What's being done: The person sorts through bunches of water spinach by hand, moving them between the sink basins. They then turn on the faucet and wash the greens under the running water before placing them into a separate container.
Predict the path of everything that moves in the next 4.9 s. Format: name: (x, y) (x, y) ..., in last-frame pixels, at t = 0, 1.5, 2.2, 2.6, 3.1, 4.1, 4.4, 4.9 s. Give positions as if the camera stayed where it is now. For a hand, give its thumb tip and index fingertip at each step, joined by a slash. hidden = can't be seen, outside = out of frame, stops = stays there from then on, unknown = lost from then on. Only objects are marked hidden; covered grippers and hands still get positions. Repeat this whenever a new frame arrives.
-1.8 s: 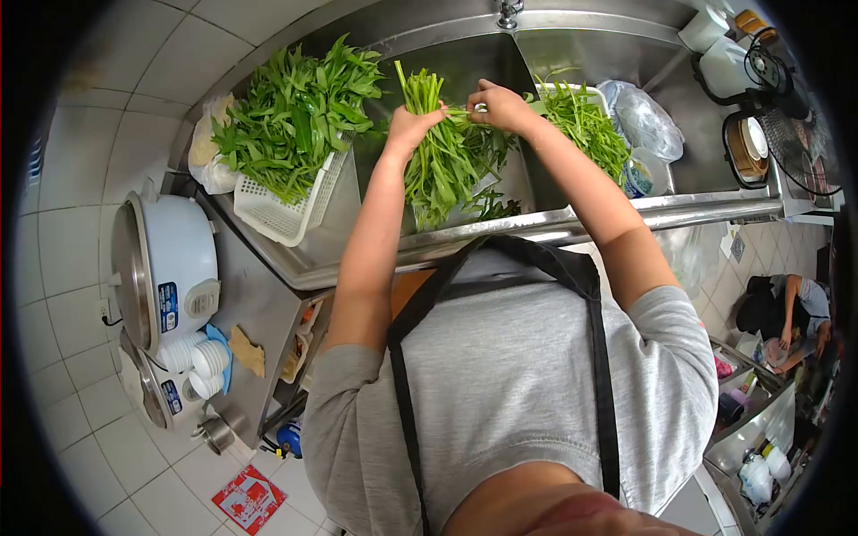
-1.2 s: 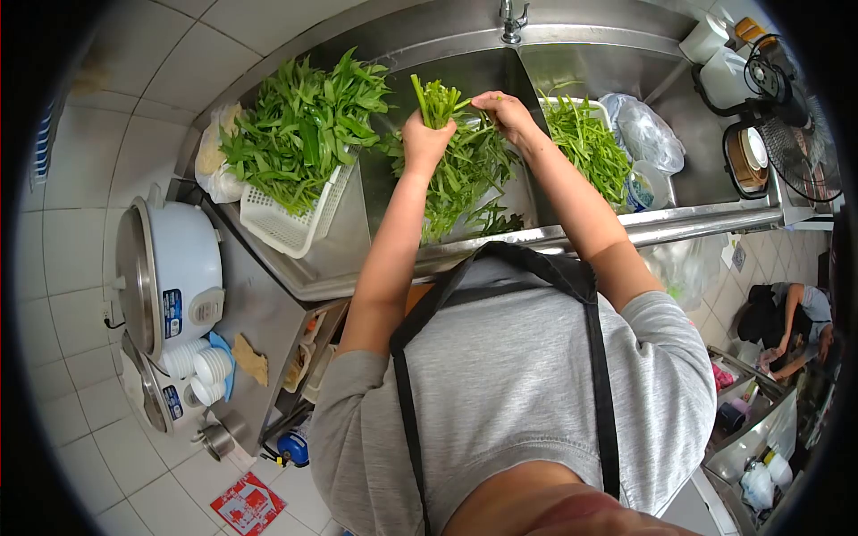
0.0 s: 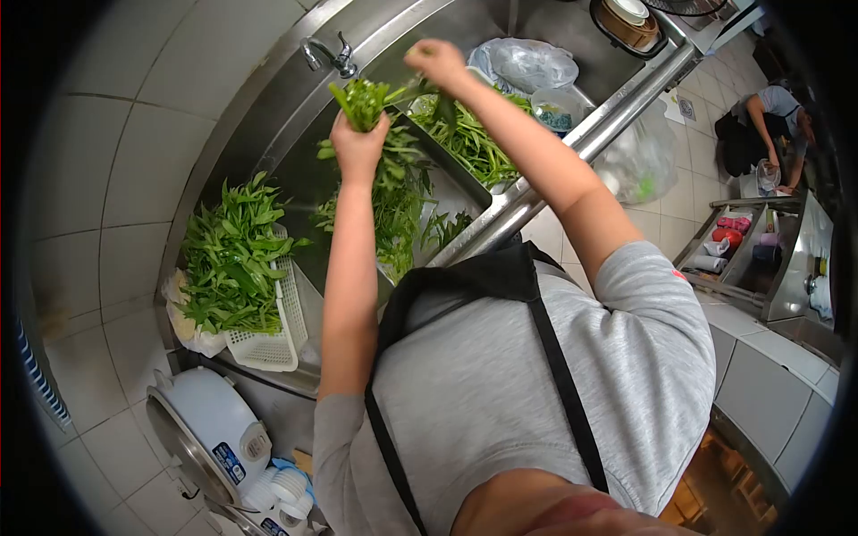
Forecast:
large bunch of water spinach: (379, 127) (326, 207) (320, 195) (326, 197) (317, 208) (315, 216) (315, 195) (321, 206)
small bunch of water spinach: (436, 96) (358, 132) (361, 149) (359, 156) (354, 146) (342, 134) (348, 155) (368, 172)
left hand: (382, 110)/(372, 103) (295, 200)/(289, 176) (296, 179)/(296, 159) (309, 175)/(311, 150) (286, 197)/(285, 165) (280, 184)/(276, 183) (289, 162)/(286, 158) (293, 172)/(289, 170)
right hand: (405, 53)/(410, 51) (301, 111)/(303, 113) (299, 134)/(304, 138) (300, 136)/(303, 143) (295, 131)/(303, 131) (284, 122)/(291, 116) (291, 158)/(291, 149) (327, 167)/(326, 161)

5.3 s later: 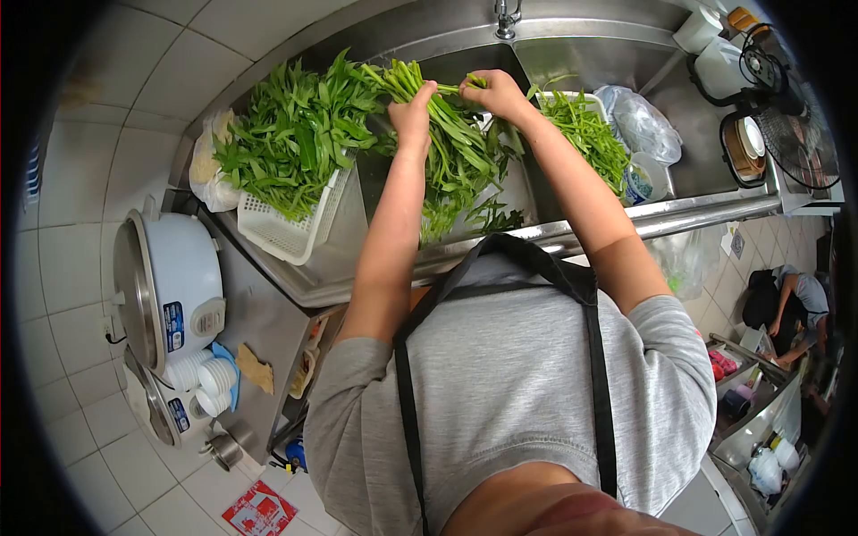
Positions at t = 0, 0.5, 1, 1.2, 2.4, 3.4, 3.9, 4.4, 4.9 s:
large bunch of water spinach: (442, 123) (451, 120) (471, 112) (482, 114) (478, 123) (456, 121) (449, 135) stops
small bunch of water spinach: (501, 123) (556, 102) (557, 115) (542, 116) (526, 123) (523, 119) (535, 87) (533, 43) (518, 104)
left hand: (434, 80)/(428, 79) (448, 80)/(443, 77) (456, 71)/(455, 72) (462, 71)/(462, 72) (463, 89)/(473, 63) (465, 78)/(460, 70) (459, 94)/(455, 87) (461, 105)/(456, 90) (469, 99)/(464, 87)
right hand: (462, 90)/(463, 86) (514, 47)/(516, 51) (507, 83)/(506, 77) (497, 80)/(496, 74) (475, 85)/(478, 76) (481, 89)/(483, 92) (476, 104)/(482, 90) (481, 78)/(469, 68) (512, 47)/(509, 52)

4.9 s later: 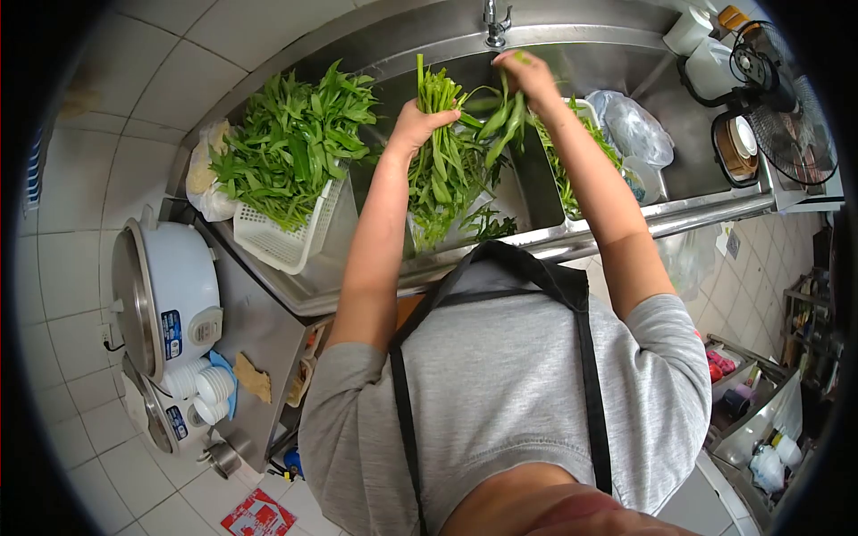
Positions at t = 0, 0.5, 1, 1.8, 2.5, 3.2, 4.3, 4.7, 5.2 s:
large bunch of water spinach: (440, 145) (453, 162) (500, 121) (457, 136) (436, 137) (440, 117) (435, 134) (426, 140) (441, 127)
small bunch of water spinach: (507, 113) (625, 90) (563, 122) (541, 137) (524, 130) (510, 129) (492, 131) (506, 118) (502, 121)
left hand: (457, 109)/(453, 96) (469, 138)/(466, 127) (521, 100)/(519, 89) (427, 91)/(449, 69) (410, 88)/(413, 83) (428, 63)/(432, 66) (436, 90)/(432, 86) (430, 99)/(422, 92) (454, 85)/(445, 78)
right hand: (499, 55)/(496, 60) (649, 47)/(638, 42) (532, 89)/(535, 89) (491, 107)/(492, 104) (482, 98)/(483, 102) (484, 94)/(483, 96) (447, 96)/(449, 85) (485, 61)/(483, 61) (461, 79)/(459, 81)

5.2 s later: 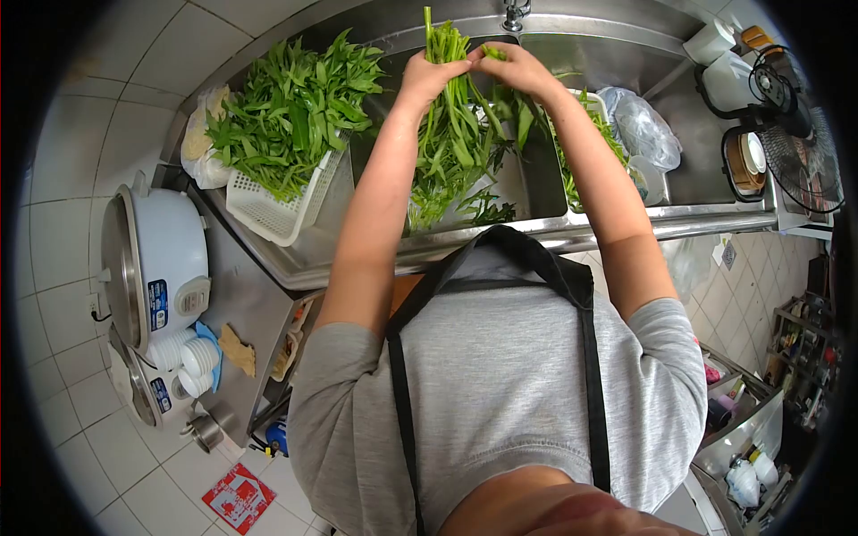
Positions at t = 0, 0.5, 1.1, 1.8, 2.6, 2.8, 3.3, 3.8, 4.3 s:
large bunch of water spinach: (450, 105) (434, 116) (444, 110) (444, 109) (439, 108) (443, 107) (449, 109) (434, 112) (451, 110)
small bunch of water spinach: (515, 105) (525, 90) (517, 128) (506, 122) (538, 116) (534, 116) (507, 107) (541, 100) (494, 122)
left hand: (468, 63)/(460, 55) (436, 64)/(438, 60) (418, 65)/(436, 43) (432, 59)/(444, 54) (443, 63)/(433, 52) (447, 65)/(437, 50) (451, 58)/(438, 54) (419, 58)/(406, 57) (443, 60)/(432, 57)
right hand: (477, 57)/(475, 59) (525, 32)/(521, 33) (455, 90)/(455, 78) (445, 88)/(449, 76) (476, 80)/(482, 83) (475, 81)/(480, 87) (496, 42)/(492, 47) (480, 72)/(482, 59) (477, 65)/(477, 67)

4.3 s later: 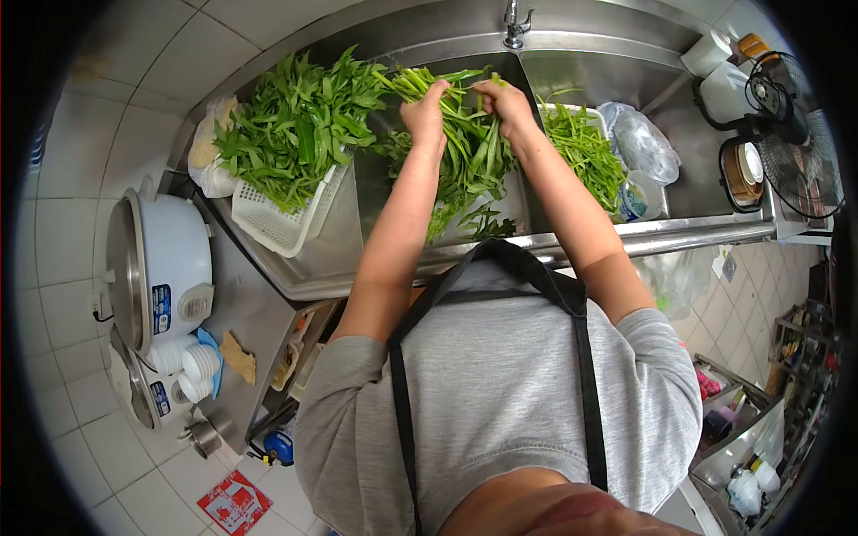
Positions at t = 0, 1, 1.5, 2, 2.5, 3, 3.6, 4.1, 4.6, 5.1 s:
large bunch of water spinach: (452, 127) (447, 140) (437, 133) (440, 133) (431, 140) (446, 130) (445, 158) (462, 153) (455, 152) (432, 142)
small bunch of water spinach: (493, 139) (552, 142) (535, 148) (504, 145) (508, 129) (510, 131) (584, 90) (549, 90) (589, 112) (555, 172)
left hand: (444, 79)/(434, 76) (459, 102)/(454, 89) (431, 77)/(429, 78) (435, 77)/(429, 76) (433, 84)/(424, 82) (444, 78)/(442, 78) (462, 117)/(465, 114) (474, 114)/(486, 111) (446, 107)/(463, 98) (404, 102)/(424, 81)
right hand: (477, 83)/(478, 85) (520, 107)/(515, 100) (489, 118)/(488, 109) (461, 98)/(464, 93) (488, 83)/(486, 76) (497, 80)/(492, 82) (612, 33)/(601, 36) (590, 24)/(575, 26) (539, 93)/(536, 84) (525, 176)/(523, 165)

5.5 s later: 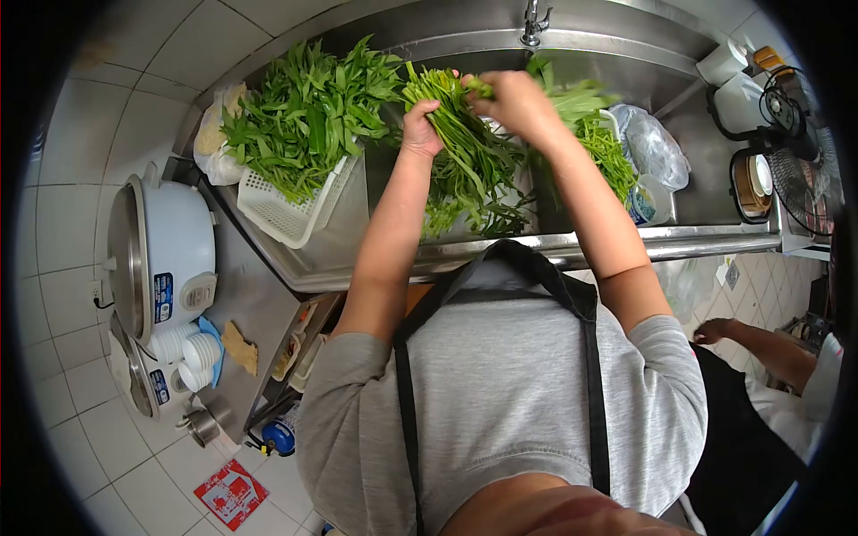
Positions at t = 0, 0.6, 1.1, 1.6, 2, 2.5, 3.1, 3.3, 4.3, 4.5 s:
small bunch of water spinach: (558, 102) (542, 149) (530, 136) (568, 138) (526, 156) (518, 142) (571, 127) (526, 148) (556, 118) (574, 119)
left hand: (435, 98)/(458, 72) (457, 101)/(458, 91) (467, 96)/(464, 94) (439, 86)/(439, 84) (449, 78)/(449, 77) (462, 88)/(452, 81) (425, 77)/(414, 75) (451, 75)/(441, 72) (453, 74)/(451, 72) (422, 78)/(431, 76)
right hand: (478, 99)/(477, 86) (495, 119)/(502, 115) (517, 77)/(513, 82) (520, 105)/(522, 96) (473, 124)/(478, 114) (494, 92)/(492, 93) (549, 73)/(547, 67) (482, 102)/(483, 90) (490, 100)/(493, 81) (520, 122)/(519, 103)

